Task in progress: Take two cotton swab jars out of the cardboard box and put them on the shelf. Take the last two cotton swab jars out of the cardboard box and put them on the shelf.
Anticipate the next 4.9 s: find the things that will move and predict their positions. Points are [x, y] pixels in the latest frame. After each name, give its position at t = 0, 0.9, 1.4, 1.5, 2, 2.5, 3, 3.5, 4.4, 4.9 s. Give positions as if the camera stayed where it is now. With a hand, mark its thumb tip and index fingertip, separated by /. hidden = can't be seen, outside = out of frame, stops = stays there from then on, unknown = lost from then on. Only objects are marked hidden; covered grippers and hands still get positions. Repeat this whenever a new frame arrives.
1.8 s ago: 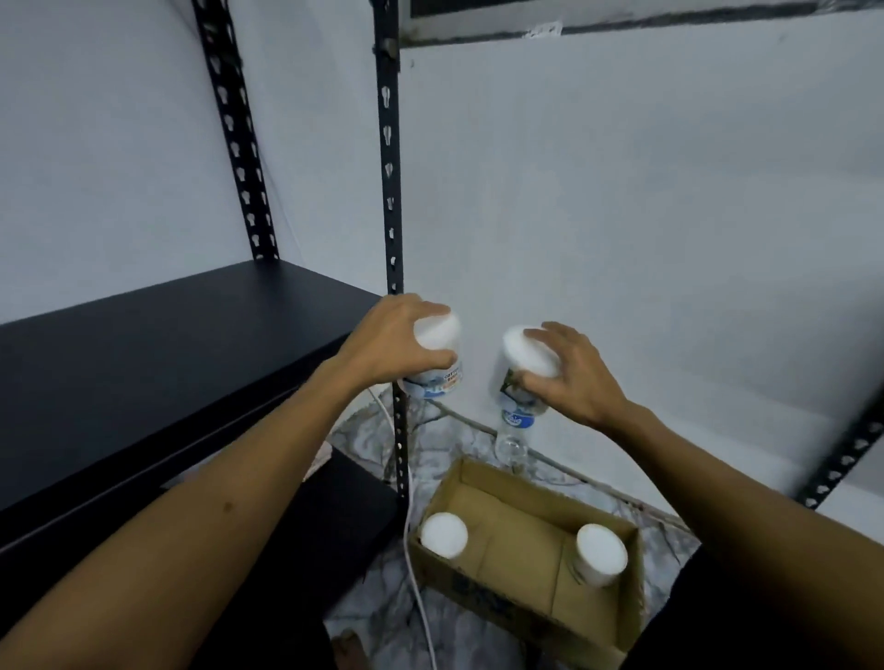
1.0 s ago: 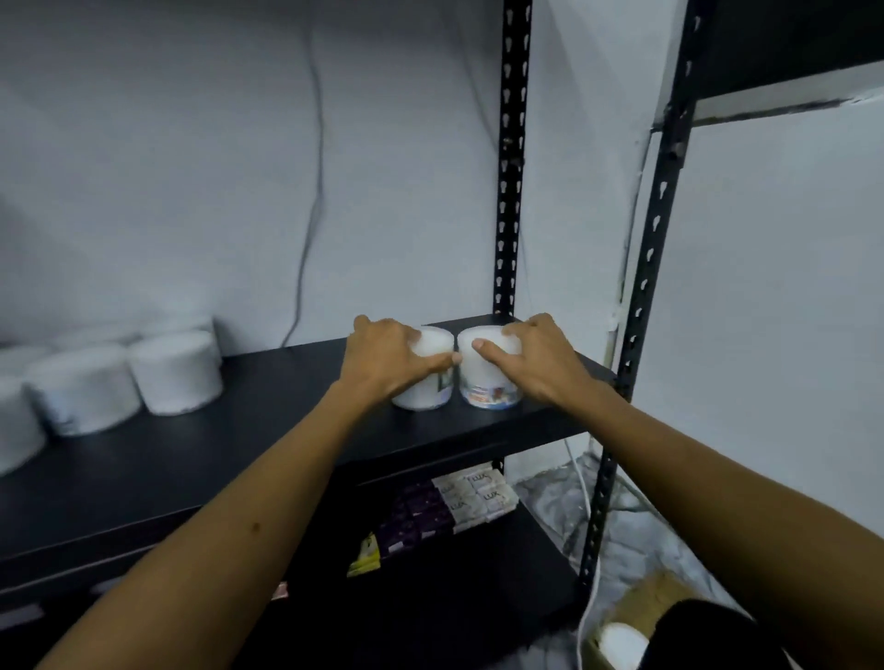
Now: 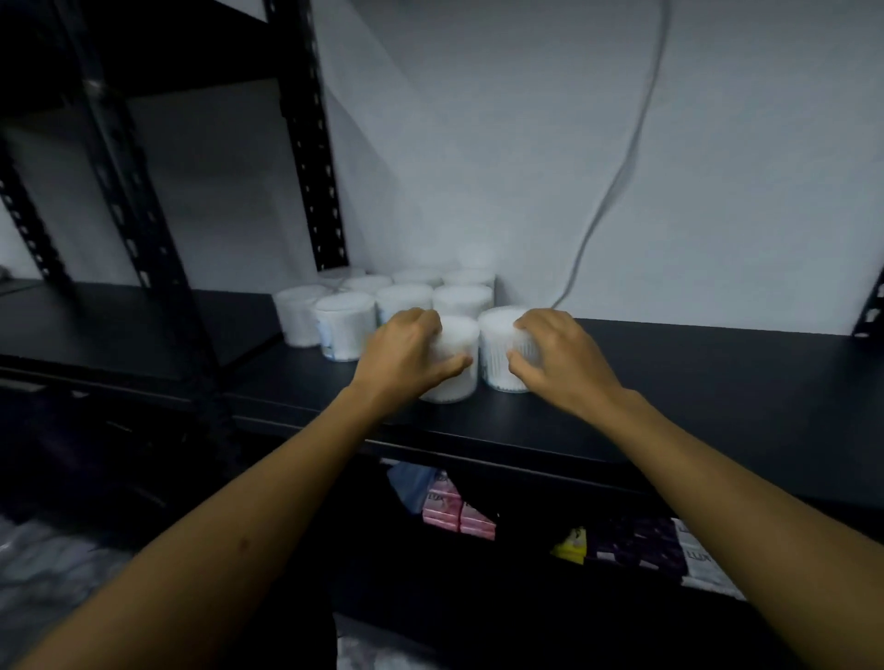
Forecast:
white cotton swab jar: [450, 359] [297, 342] [296, 336] [296, 338] [282, 339] stops
white cotton swab jar: [507, 349] [373, 341] [375, 340] [376, 341] [386, 341] stops
left hand: [467, 356]/[432, 338] [298, 342]/[275, 331] [291, 347]/[280, 324] [292, 348]/[281, 318] [336, 382]/[333, 381] [419, 412]/[410, 424] [544, 414]/[536, 421] [809, 473]/[790, 476] outside outside
right hand: [515, 354]/[521, 327] [370, 346]/[384, 329] [371, 349]/[383, 323] [370, 350]/[382, 320] [420, 369]/[424, 341] [507, 414]/[502, 409] [646, 448]/[635, 434] outside unknown

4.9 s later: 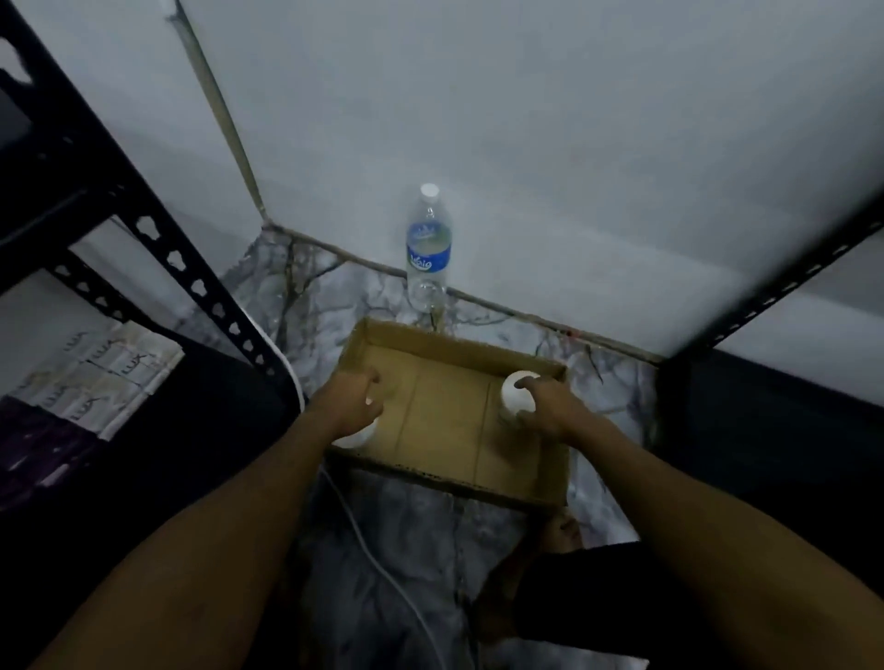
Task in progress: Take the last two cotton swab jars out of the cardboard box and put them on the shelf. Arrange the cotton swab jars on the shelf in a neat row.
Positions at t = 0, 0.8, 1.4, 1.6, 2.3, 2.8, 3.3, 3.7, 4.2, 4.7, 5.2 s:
white cotton swab jar: [355, 426] [371, 420] [381, 418] [363, 420] [174, 413] hidden hidden hidden hidden hidden hidden
white cotton swab jar: [519, 397] [503, 407] [457, 415] [438, 409] [296, 349] hidden hidden hidden hidden hidden hidden
left hand: [383, 402]/[374, 379] [385, 441]/[372, 388] [401, 433]/[370, 389] [384, 432]/[349, 378] [231, 395]/[155, 266] unknown
right hand: [515, 414]/[520, 381] [480, 425]/[498, 382] [435, 428]/[463, 395] [416, 423]/[447, 370] [290, 347]/[319, 237] unknown

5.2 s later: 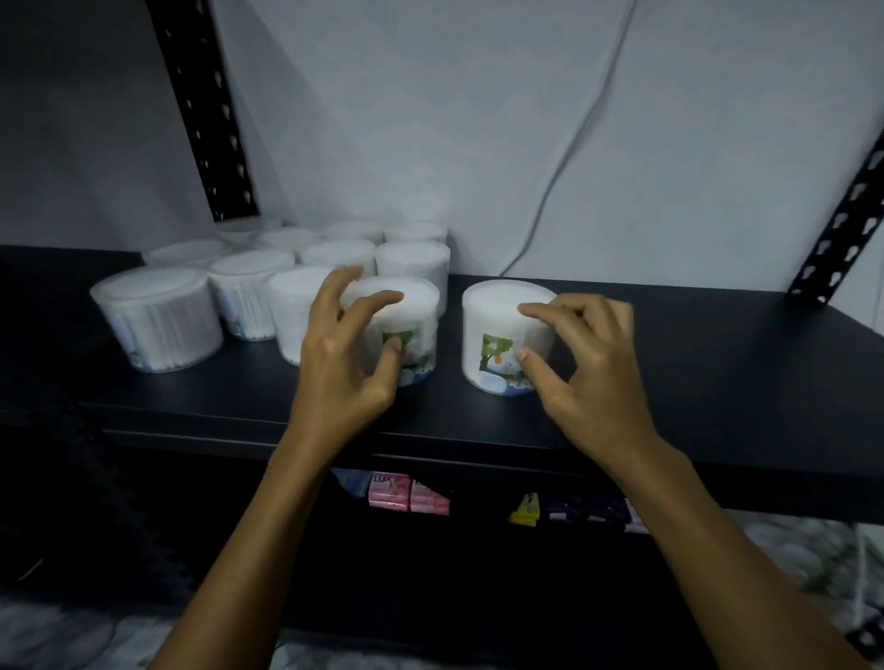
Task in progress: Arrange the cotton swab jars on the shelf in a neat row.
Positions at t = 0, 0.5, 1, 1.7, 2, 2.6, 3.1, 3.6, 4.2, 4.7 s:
white cotton swab jar: [398, 330] [408, 327] [420, 328] [430, 333] [431, 332] [452, 335] [578, 326] [701, 300] [748, 275] [732, 268]
white cotton swab jar: [506, 337] [519, 336] [521, 337] [526, 343] [523, 342] [541, 342] [663, 337] [787, 311] [816, 281] [795, 274]
left hand: [393, 341]/[394, 300] [407, 348]/[369, 278] [430, 371]/[402, 300] [426, 370]/[402, 296] [425, 368]/[401, 297] [442, 361]/[425, 303] [556, 341]/[552, 300] [684, 310]/[678, 276] [746, 282]/[736, 251] [725, 287]/[722, 240]
right hand: [528, 347]/[530, 304] [548, 343]/[539, 299] [558, 340]/[560, 315] [565, 351]/[561, 317] [553, 354]/[554, 317] [556, 364]/[566, 318] [672, 359]/[693, 315] [793, 327]/[818, 289] [831, 296]/[849, 263] [828, 287]/[830, 250]

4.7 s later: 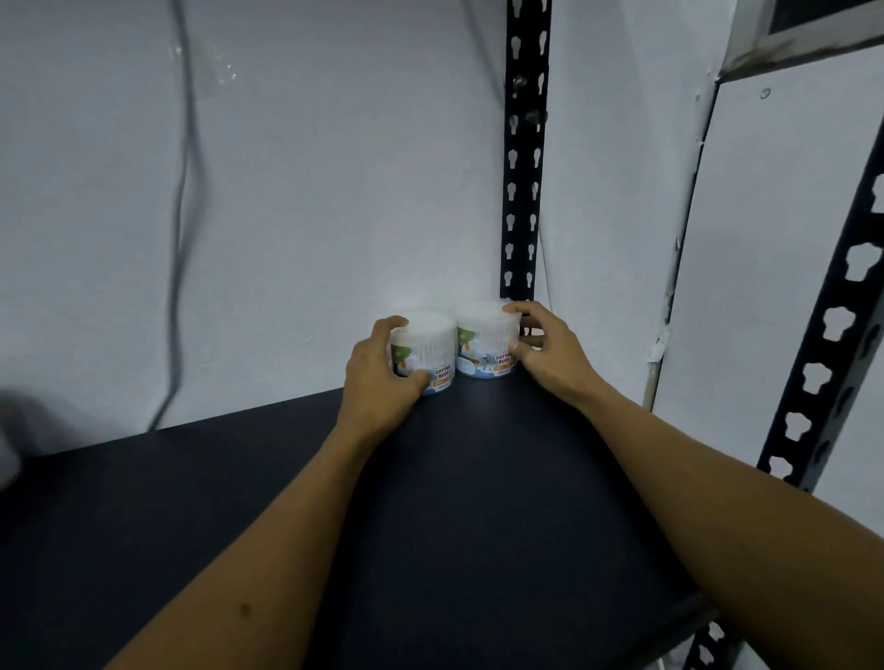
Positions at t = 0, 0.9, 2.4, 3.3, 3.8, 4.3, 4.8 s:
left hand: [426, 374]/[406, 323] [425, 372]/[385, 334] [418, 376]/[384, 337] [414, 376]/[367, 330] [368, 447]/[371, 434] [246, 576]/[260, 570] outside
right hand: [516, 347]/[504, 311] [503, 336]/[514, 299] [512, 338]/[513, 311] [529, 341]/[533, 305] [536, 403]/[525, 382] [505, 501]/[489, 484] [101, 667]/[101, 624]

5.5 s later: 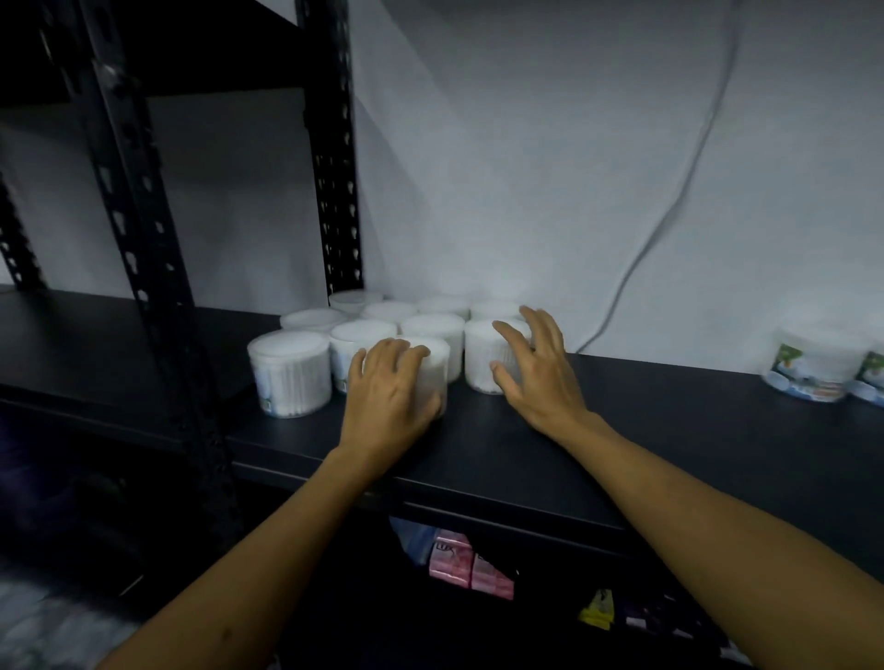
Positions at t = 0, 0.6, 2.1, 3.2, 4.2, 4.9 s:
white cotton swab jar: [418, 376] [416, 377] [642, 368] [636, 366] [644, 369] [651, 373]
white cotton swab jar: [495, 356] [495, 359] [734, 382] [735, 385] [727, 381] [735, 383]
left hand: [433, 398]/[417, 358] [435, 396]/[423, 358] [641, 379]/[659, 324] [631, 366]/[636, 341] [641, 371]/[634, 332] [653, 383]/[650, 347]
right hand: [496, 365]/[499, 325] [500, 367]/[500, 338] [750, 384]/[745, 357] [760, 377]/[755, 362] [754, 379]/[750, 360] [758, 386]/[755, 365]

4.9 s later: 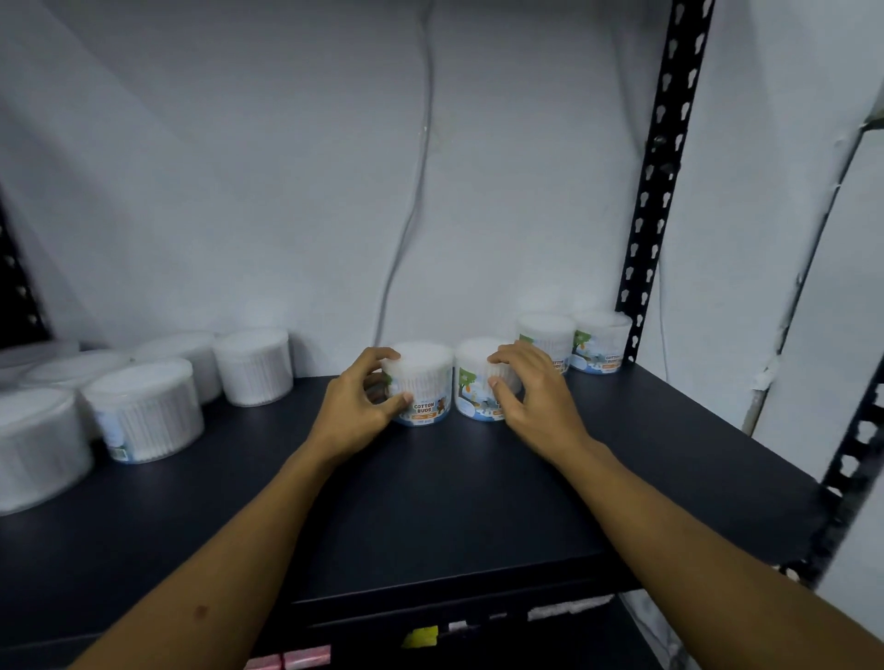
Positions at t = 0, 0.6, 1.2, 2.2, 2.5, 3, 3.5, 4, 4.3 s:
white cotton swab jar: [418, 383] [556, 380] [593, 370] stops
white cotton swab jar: [485, 378] [616, 374] [649, 365] stops
left hand: [409, 398]/[400, 362] [552, 396]/[539, 357] [594, 388]/[574, 339] [586, 388]/[565, 336] [583, 389]/[564, 339] [584, 389]/[565, 338] [583, 389]/[566, 339] [571, 386]/[543, 350] [551, 419]/[550, 422]
right hand: [495, 381]/[490, 362] [635, 379]/[627, 356] [671, 371]/[666, 351] [685, 362]/[677, 340] [682, 356]/[674, 343] [680, 356]/[674, 343] [680, 357]/[673, 343] [712, 388]/[701, 357] [697, 417]/[682, 400]

